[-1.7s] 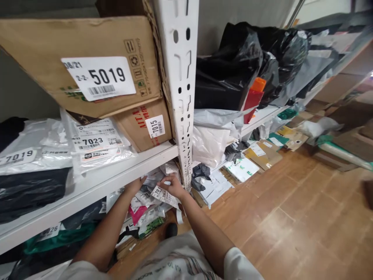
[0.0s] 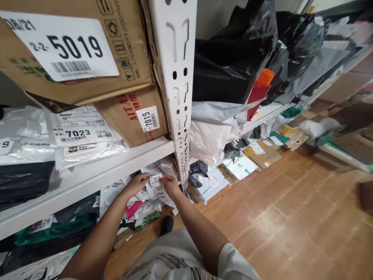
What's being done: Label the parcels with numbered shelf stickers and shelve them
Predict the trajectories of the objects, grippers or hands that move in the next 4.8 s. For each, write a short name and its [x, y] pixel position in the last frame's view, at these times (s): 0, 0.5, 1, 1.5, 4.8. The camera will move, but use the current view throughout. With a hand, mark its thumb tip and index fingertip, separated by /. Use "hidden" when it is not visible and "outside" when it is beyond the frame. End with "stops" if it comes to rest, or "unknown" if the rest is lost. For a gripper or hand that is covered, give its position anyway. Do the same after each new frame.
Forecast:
strip of numbered stickers: [160, 190] [159, 197] [159, 203] [169, 205] outside
left hand: [149, 178]/[153, 178] [153, 179]/[152, 180] [152, 182]/[153, 181] [156, 173]/[157, 166] outside
right hand: [159, 177]/[158, 180] [154, 178]/[160, 185] [154, 181]/[159, 189] [167, 189]/[169, 193] outside

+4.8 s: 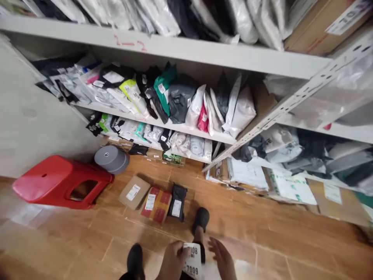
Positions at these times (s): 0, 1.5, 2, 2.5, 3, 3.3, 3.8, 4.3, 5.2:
strip of numbered stickers: [192, 263] [163, 233] [164, 240] [160, 235] [156, 229] [155, 229] [156, 238] [158, 238] [155, 227]
sticker numbered 7009: [191, 271] [164, 231] [163, 240] [161, 231] [159, 222] [159, 222] [169, 217] [172, 221] hidden
sticker numbered 7010: hidden [161, 237] [159, 234] [158, 231] [156, 228] [156, 228] hidden hidden [158, 221]
left hand: [191, 245]/[184, 255] [167, 226]/[165, 231] [163, 241]/[160, 244] unknown
right hand: [213, 239]/[206, 240] [168, 227]/[170, 228] [179, 214]/[179, 216] [165, 219]/[168, 216] [158, 222]/[160, 222] [159, 222]/[160, 220] [168, 217]/[169, 218] [171, 218]/[172, 219] [157, 223]/[157, 223]

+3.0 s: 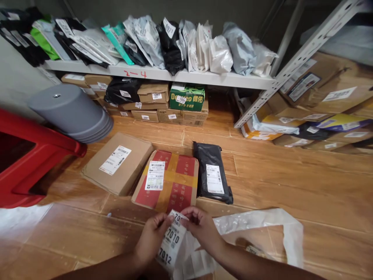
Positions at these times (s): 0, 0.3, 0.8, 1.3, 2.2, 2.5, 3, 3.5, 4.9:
strip of numbered stickers: [172, 241] [170, 242] [176, 267] [180, 264] [171, 236] [149, 231] [97, 262] [95, 265] [104, 236]
sticker numbered 7009: [178, 219] [177, 220] [200, 205] [207, 213] hidden hidden hidden hidden hidden
sticker numbered 7010: [173, 236] [171, 239] hidden hidden [176, 217] [155, 216] [107, 210] [104, 208] hidden
left hand: [176, 217]/[171, 229] [175, 216]/[174, 223] [178, 263]/[182, 257] [176, 279]/[178, 275] [172, 216]/[176, 225] [152, 207]/[152, 221] [95, 239]/[97, 253] [95, 238]/[94, 256] [132, 219]/[133, 218]
right hand: [178, 221]/[180, 219] [179, 218]/[180, 215] [198, 204]/[198, 208] [203, 207]/[206, 210] [174, 222]/[172, 222] [159, 212]/[160, 217] [114, 208]/[111, 211] [110, 204]/[108, 206] [123, 218]/[118, 210]

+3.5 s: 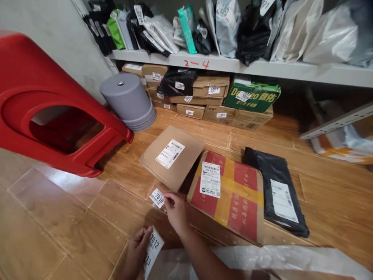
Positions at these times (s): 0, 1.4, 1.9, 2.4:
strip of numbered stickers: [152, 253] [155, 225] [145, 187] [143, 182]
red box with yellow tape: [227, 194] [227, 194] [228, 190] [280, 219]
left hand: [151, 226]/[147, 241] [181, 216]/[179, 215] [146, 160]/[141, 156] [154, 159]/[151, 152]
right hand: [164, 197]/[161, 197] [181, 216]/[177, 207] [190, 181]/[192, 175] [247, 215]/[239, 208]

